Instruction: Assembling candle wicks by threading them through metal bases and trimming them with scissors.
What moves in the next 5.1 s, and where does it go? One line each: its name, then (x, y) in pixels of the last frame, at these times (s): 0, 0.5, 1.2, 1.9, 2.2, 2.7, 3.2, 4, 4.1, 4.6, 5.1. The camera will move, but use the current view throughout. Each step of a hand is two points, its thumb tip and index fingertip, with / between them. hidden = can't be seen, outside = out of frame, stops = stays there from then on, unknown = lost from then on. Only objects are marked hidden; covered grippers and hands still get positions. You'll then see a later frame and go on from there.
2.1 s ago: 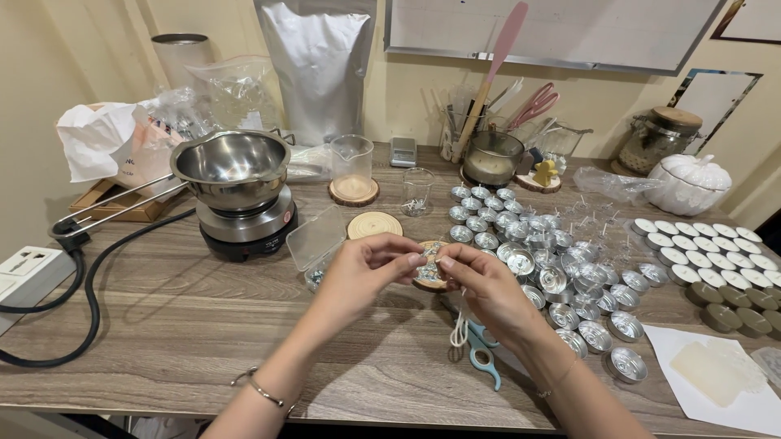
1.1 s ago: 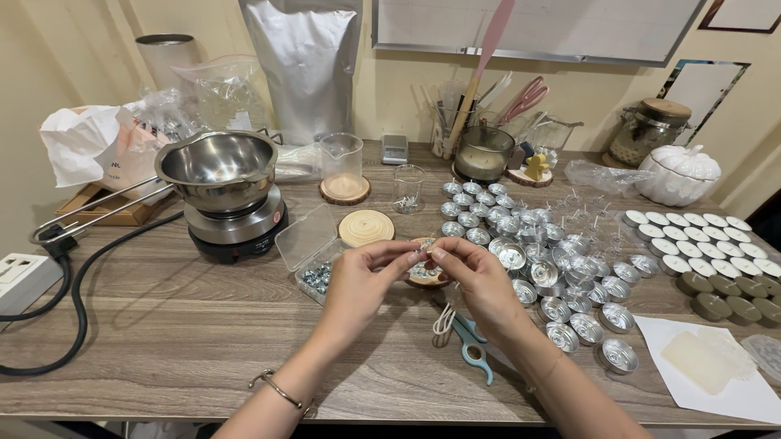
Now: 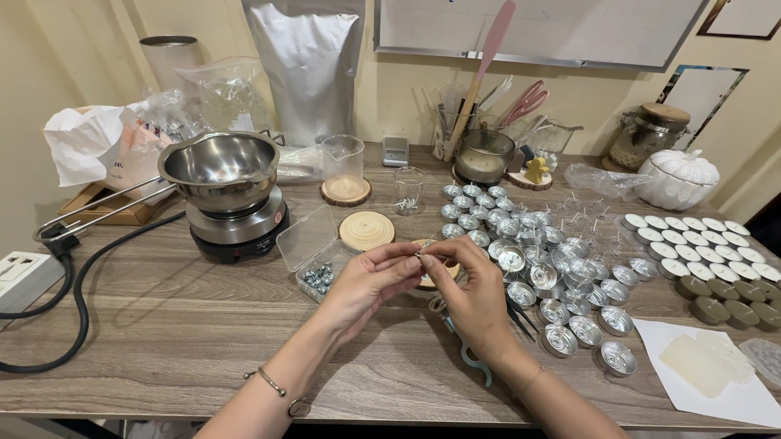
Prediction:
light blue scissors: (470, 351) (470, 351) (470, 351) (470, 351) (470, 351) (470, 351) (470, 351) (465, 341) (473, 345) (440, 320) (430, 309)
long white wick string: (438, 299) (436, 300) (435, 311) (437, 314) (434, 315) (431, 313) (437, 311) (432, 299) (431, 298) (445, 291) (445, 291)
left hand: (410, 260)/(420, 250) (414, 264)/(421, 253) (410, 264)/(418, 250) (412, 265)/(419, 253) (414, 266)/(420, 255) (413, 268)/(420, 256) (411, 269)/(413, 260) (399, 260)/(402, 251) stops
right hand: (427, 261)/(426, 255) (427, 265)/(427, 258) (427, 262)/(424, 255) (427, 266)/(423, 258) (425, 267)/(422, 258) (425, 264)/(424, 260) (425, 269)/(425, 257) (484, 361)/(475, 330) (482, 365)/(475, 331) (437, 333)/(413, 315) (437, 316)/(404, 303)

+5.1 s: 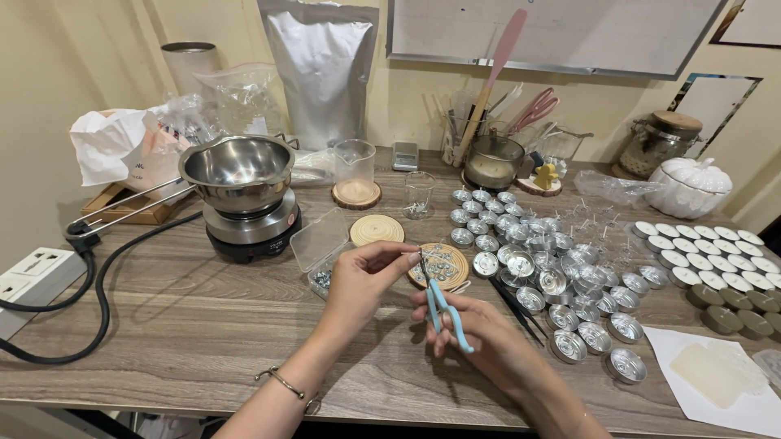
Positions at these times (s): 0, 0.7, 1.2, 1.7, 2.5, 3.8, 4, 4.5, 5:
light blue scissors: (442, 305) (439, 302) (443, 309) (452, 353) (440, 347) (434, 333) stops
long white wick string: (455, 289) (453, 287) (450, 281) (444, 292) (444, 292) (439, 287) (443, 284) (453, 270) (450, 255)
left hand: (412, 260)/(417, 252) (412, 262)/(418, 253) (416, 267)/(419, 259) (407, 260)/(408, 254) (402, 251)/(404, 228) (326, 265)/(330, 269) (325, 265)/(330, 267) (330, 268)/(330, 272) (364, 225)/(361, 224)
right hand: (449, 313)/(415, 300) (441, 311)/(413, 293) (441, 319)/(416, 302) (460, 368)/(448, 331) (458, 363)/(456, 337) (442, 256)/(444, 253) (445, 250)/(446, 248) (467, 233)/(467, 234) (484, 216)/(481, 218)

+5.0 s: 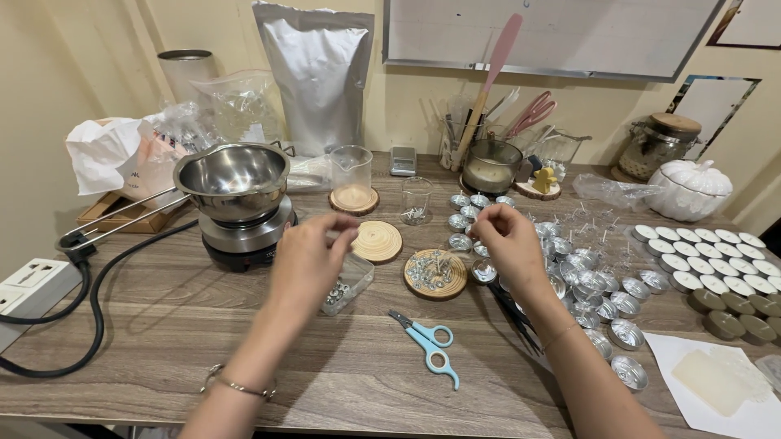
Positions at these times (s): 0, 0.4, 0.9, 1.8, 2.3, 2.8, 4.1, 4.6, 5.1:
long white wick string: (444, 263) (455, 245) (457, 256) (442, 267) (430, 254) (440, 252) (430, 286) (425, 269) (423, 254)
small metal wick base: hidden (412, 217) (418, 238) (359, 253) (400, 237) (418, 242) (414, 247) (410, 248) (402, 244)
left hand: (356, 235)/(353, 233) (400, 221)/(407, 210) (409, 238)/(413, 224) (350, 264)/(357, 249) (390, 239)/(399, 229) (405, 246)/(415, 232) (406, 252)/(409, 243) (407, 255)/(408, 247) (398, 250)/(398, 243)
right hand: (477, 224)/(475, 226) (476, 219)/(478, 218) (471, 214)/(470, 212) (442, 242)/(444, 244) (418, 255)/(418, 252) (427, 250)/(434, 251) (428, 251)/(416, 244) (425, 251)/(428, 231) (439, 359)/(427, 325)

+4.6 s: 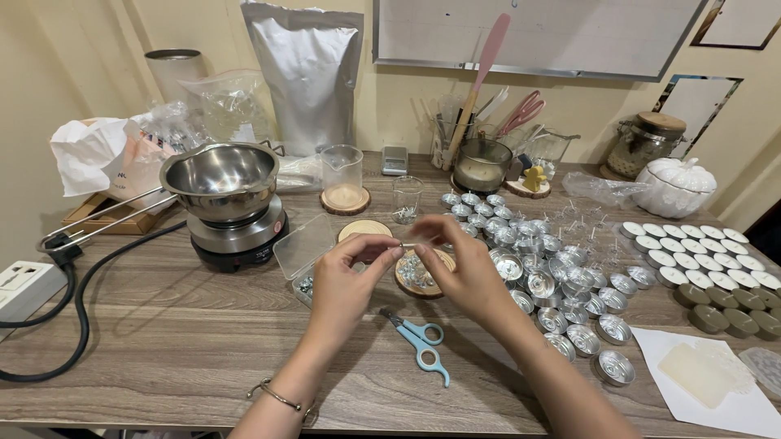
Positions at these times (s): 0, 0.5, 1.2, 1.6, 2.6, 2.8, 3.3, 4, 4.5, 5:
light blue scissors: (419, 341) (409, 339) (425, 294) (426, 290) (480, 262) (485, 259) (468, 279) (454, 349) (464, 342) (464, 342)
long white wick string: (416, 267) (414, 252) (407, 245) (416, 251) (383, 313) (383, 313) (383, 313) (383, 313) (397, 298) (458, 243)
left hand: (398, 253)/(399, 246) (389, 248)/(389, 242) (387, 247)/(385, 240) (397, 253)/(399, 249) (400, 262)/(400, 258) (410, 290)/(407, 282) (408, 290)/(405, 279) (382, 283)/(380, 266) (374, 255)/(374, 246) (357, 279)/(355, 276)
right hand: (416, 250)/(419, 229) (431, 356)/(419, 323) (428, 301)/(409, 290) (428, 298)/(398, 294) (471, 271)/(450, 250) (478, 266)/(460, 246) (463, 285)/(462, 249) (467, 357)/(464, 342) (402, 267)/(398, 270) (462, 235)/(455, 234)

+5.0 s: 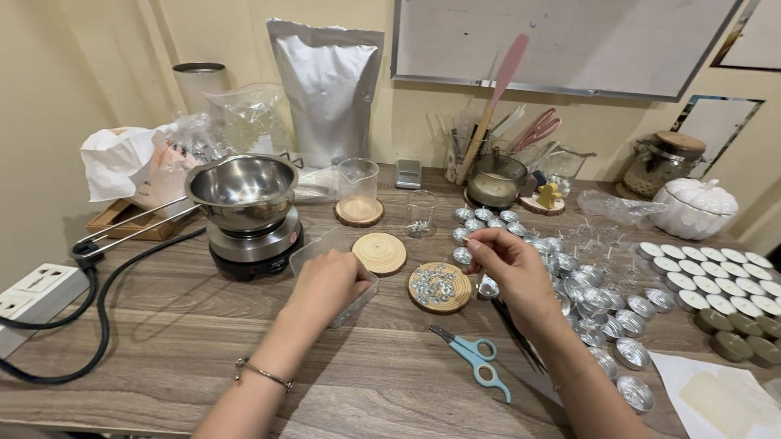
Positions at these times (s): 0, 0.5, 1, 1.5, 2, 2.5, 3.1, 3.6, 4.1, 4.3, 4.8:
long white wick string: (469, 254) (460, 253) (453, 267) (433, 264) (431, 267) (427, 264) (444, 298) (450, 299) (420, 294) (417, 281) (422, 268)
left hand: (367, 287)/(365, 284) (364, 282)/(363, 282) (412, 262)/(420, 266) (412, 266)/(420, 270) (411, 267)/(419, 269) (409, 266)/(418, 264) (417, 276)/(419, 266) (417, 280)/(417, 269) (407, 274)/(408, 266) (404, 272)/(405, 266) (400, 267)/(400, 262)
right hand: (473, 246)/(466, 244) (463, 248)/(457, 252) (435, 266)/(439, 262) (431, 269)/(434, 264) (428, 274)/(429, 264) (426, 274)/(426, 267) (430, 279)/(427, 276) (432, 282)/(431, 273) (486, 365)/(463, 329) (493, 377)/(468, 340) (490, 374)/(465, 345)

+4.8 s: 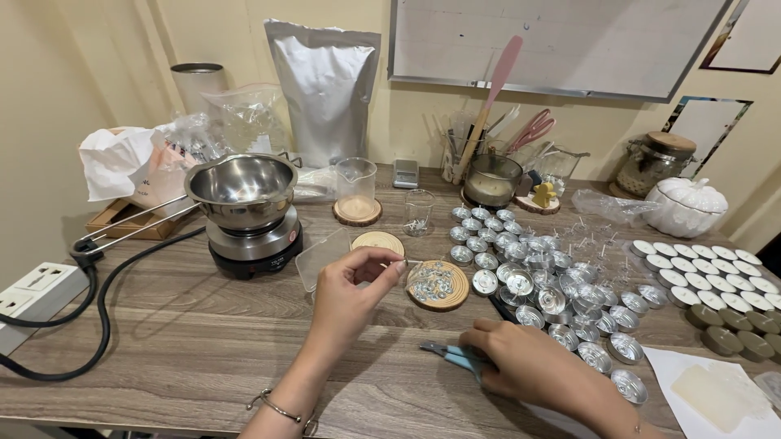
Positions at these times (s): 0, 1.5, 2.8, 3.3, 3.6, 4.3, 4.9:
light blue scissors: (459, 357) (425, 317) (482, 322) (457, 351) stops
long white wick string: (421, 268) (418, 276) (386, 331) (401, 298) (410, 278) (413, 274) (426, 280)
left hand: (399, 267)/(400, 263) (400, 271)/(402, 266) (425, 305)/(424, 287) (405, 302)/(387, 296) (404, 272)/(399, 268) (357, 267)/(353, 258) (338, 286)/(333, 288)
right hand: (488, 374)/(463, 345) (423, 326)/(403, 314) (478, 333)/(481, 305) (466, 367)/(459, 343) (415, 286)/(420, 277) (421, 274)/(419, 274) (424, 278)/(423, 277)

